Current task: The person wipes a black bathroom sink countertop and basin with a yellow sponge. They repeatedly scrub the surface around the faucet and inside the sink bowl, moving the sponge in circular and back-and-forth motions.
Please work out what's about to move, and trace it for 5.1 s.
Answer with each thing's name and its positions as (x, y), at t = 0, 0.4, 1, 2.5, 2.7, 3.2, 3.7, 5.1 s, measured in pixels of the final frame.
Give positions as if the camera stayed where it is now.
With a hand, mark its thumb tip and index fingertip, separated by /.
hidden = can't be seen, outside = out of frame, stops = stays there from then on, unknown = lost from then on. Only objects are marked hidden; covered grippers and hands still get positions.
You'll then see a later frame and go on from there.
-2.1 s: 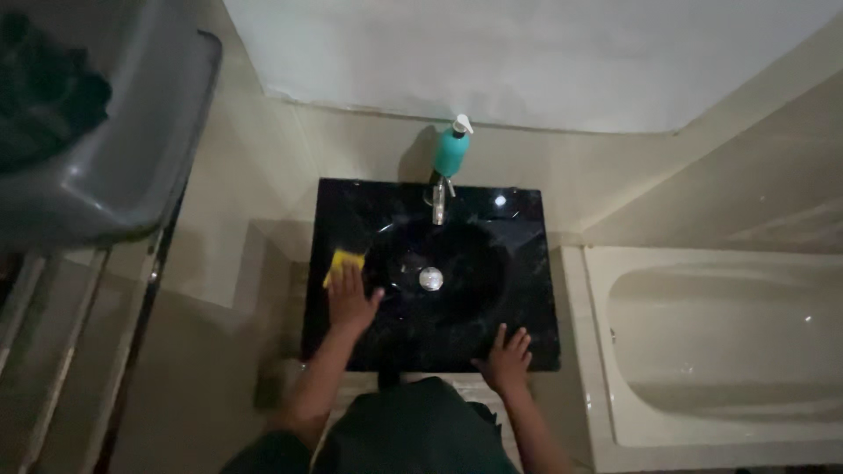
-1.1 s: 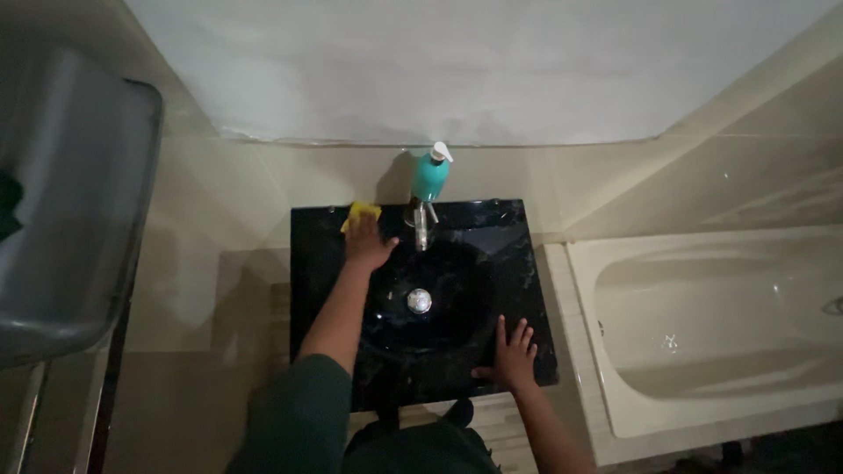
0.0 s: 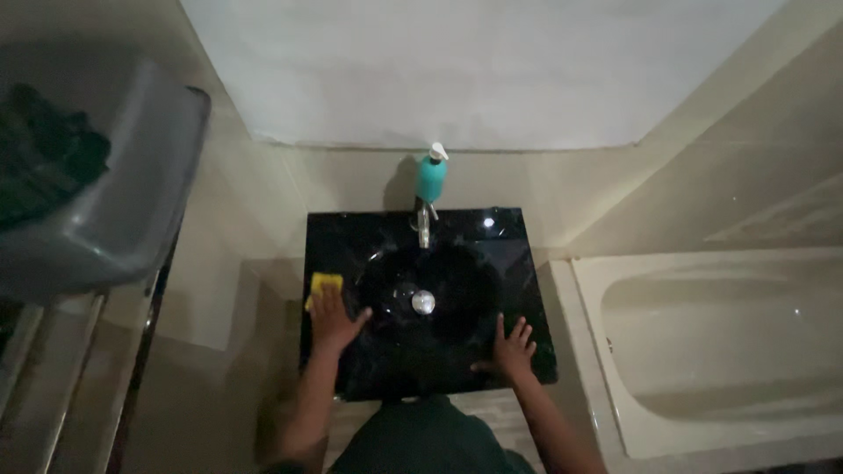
yellow sponge: (324, 290) (354, 346) (357, 349) (396, 350) (461, 353) (397, 352) (493, 355) (518, 339)
left hand: (371, 313)/(332, 282) (407, 369)/(362, 338) (415, 352)/(363, 335) (451, 364)/(404, 340) (501, 385)/(464, 347) (452, 361)/(406, 338) (512, 398)/(503, 372) (398, 382)/(377, 348)
right hand: (472, 368)/(503, 313) (480, 367)/(501, 311) (499, 365)/(501, 317) (504, 367)/(501, 319) (504, 368)/(503, 320) (504, 369)/(503, 321) (502, 376)/(490, 345) (483, 358)/(505, 328)

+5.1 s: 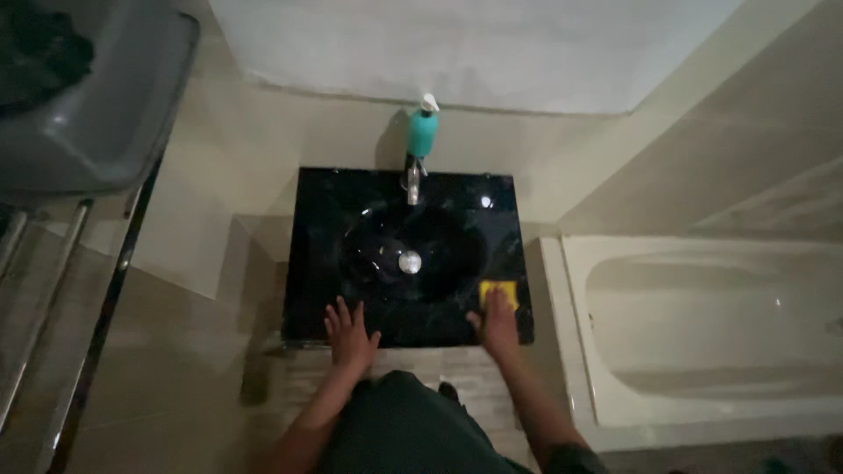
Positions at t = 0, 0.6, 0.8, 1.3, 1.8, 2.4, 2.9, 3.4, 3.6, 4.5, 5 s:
yellow sponge: (498, 296) (485, 305) (478, 304) (503, 308) (482, 312) (480, 311) (413, 321) (435, 311) (450, 304) (514, 236) (503, 200)
left hand: (378, 333)/(359, 300) (370, 343)/(354, 298) (368, 344)/(353, 298) (369, 345)/(352, 300) (370, 346)/(354, 299) (370, 345)/(352, 297) (380, 338)/(356, 296) (383, 335)/(355, 293) (385, 329)/(357, 290) (431, 326)/(396, 289) (437, 323)/(401, 286)
right hand: (463, 314)/(485, 285) (452, 324)/(477, 296) (439, 317)/(469, 293) (463, 316)/(492, 295) (452, 331)/(478, 302) (451, 328)/(475, 303) (406, 346)/(419, 314) (414, 338)/(433, 306) (434, 332)/(448, 299) (491, 262)/(502, 231) (489, 229)/(496, 197)

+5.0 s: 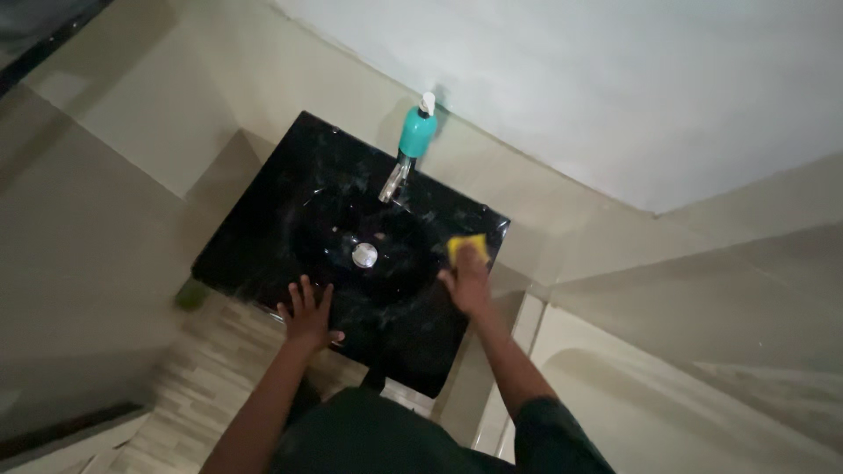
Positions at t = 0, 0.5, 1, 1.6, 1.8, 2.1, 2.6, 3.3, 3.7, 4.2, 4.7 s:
yellow sponge: (468, 250) (419, 201) (476, 212) (423, 335) (422, 338) (404, 309) (418, 355) (374, 346) (330, 322) (428, 315) (410, 338)
left hand: (344, 338)/(329, 285) (344, 339)/(331, 284) (344, 337)/(331, 282) (342, 337)/(326, 282) (341, 334)/(325, 284) (324, 330)/(313, 289) (270, 340)/(274, 299) (260, 326)/(269, 296) (321, 329)/(318, 302) (368, 356)/(358, 326) (369, 355)/(356, 325)
right hand: (440, 271)/(462, 244) (388, 224)/(414, 195) (443, 226)/(469, 203) (392, 367)/(418, 328) (395, 372)/(418, 329) (368, 336)/(396, 304) (378, 355)/(409, 342) (334, 354)/(365, 335) (314, 339)/(320, 316) (406, 340)/(419, 315) (399, 371)/(407, 341)

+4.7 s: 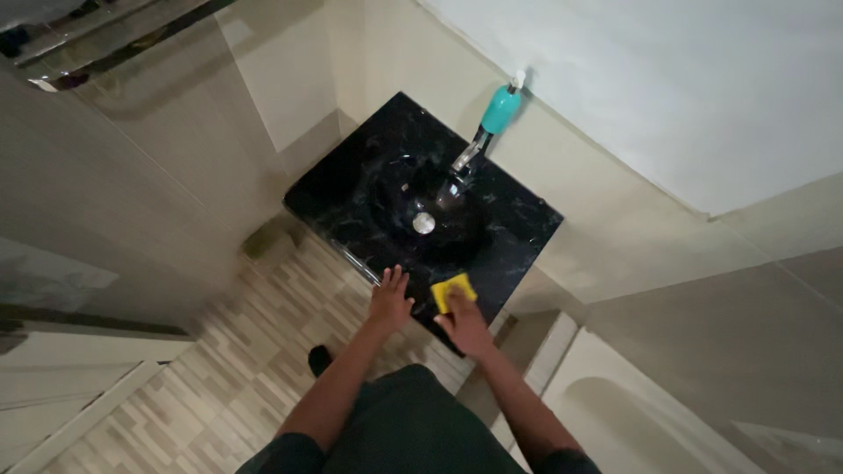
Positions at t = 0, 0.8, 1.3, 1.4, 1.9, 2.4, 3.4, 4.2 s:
yellow sponge: (453, 292) (481, 273) (437, 268) (463, 267) (374, 247) (319, 198) (330, 204) (316, 179)
left hand: (411, 302)/(405, 273) (396, 307)/(401, 276) (378, 306)/(394, 280) (377, 304)/(392, 280) (383, 267)/(385, 244) (357, 227)/(337, 200) (372, 237)/(341, 203) (349, 220)/(329, 186)
right hand: (437, 318)/(449, 296) (446, 281)/(471, 263) (431, 275)/(433, 260) (450, 273)/(454, 252) (372, 271)/(376, 254) (435, 290)/(458, 273) (432, 298)/(462, 274) (422, 293)/(468, 267)

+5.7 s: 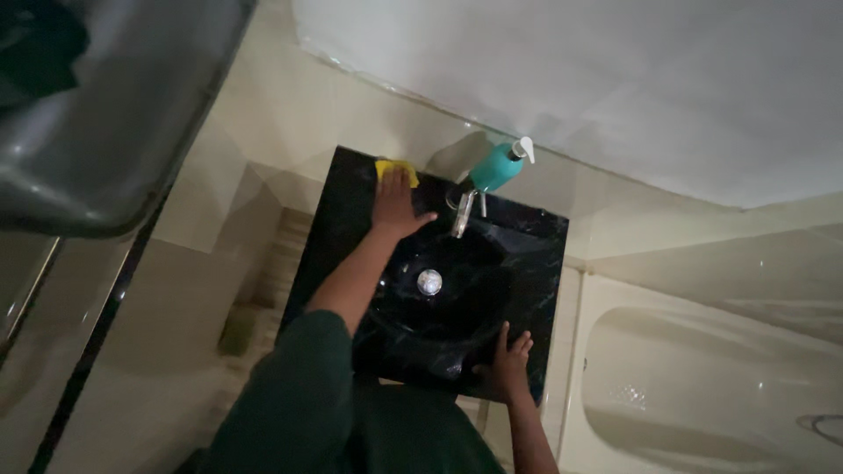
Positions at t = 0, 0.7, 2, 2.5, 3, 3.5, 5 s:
yellow sponge: (395, 176) (359, 165) (435, 191) (362, 167) (434, 195) (395, 206) (420, 211)
left hand: (439, 220)/(410, 172) (405, 203)/(369, 161) (451, 236)/(441, 195) (393, 198)/(375, 166) (449, 229)/(444, 194) (416, 234)/(410, 201) (422, 217)/(425, 212)

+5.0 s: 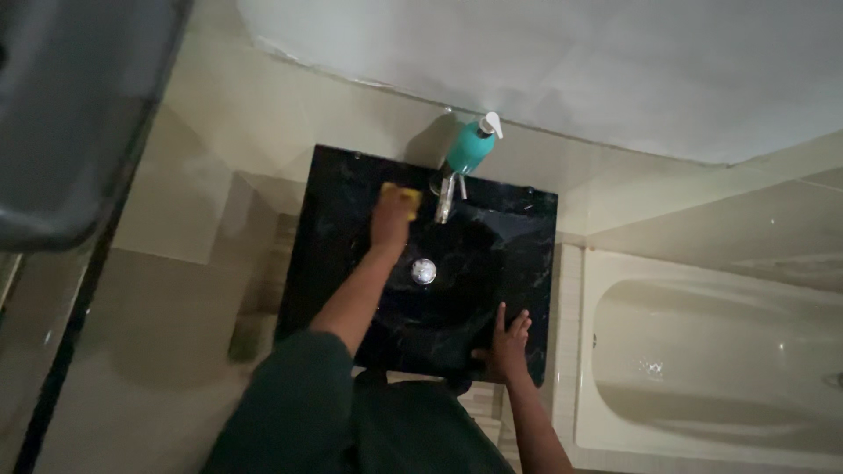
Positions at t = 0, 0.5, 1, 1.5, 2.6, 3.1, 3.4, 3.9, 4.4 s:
yellow sponge: (400, 201) (330, 274) (322, 162) (336, 236) (435, 328) (440, 337) (368, 327) (361, 316) (359, 316)
left hand: (403, 207)/(405, 202) (350, 291)/(341, 269) (365, 191)/(331, 160) (383, 270)/(348, 234) (485, 347)/(446, 324) (488, 343)/(446, 324) (418, 319)/(382, 313) (361, 309)/(360, 311) (378, 304)/(371, 304)
right hand: (474, 355)/(505, 305) (473, 351)/(505, 302) (476, 355)/(506, 306) (477, 352)/(508, 304) (534, 337)/(523, 307) (529, 339)/(517, 313) stops

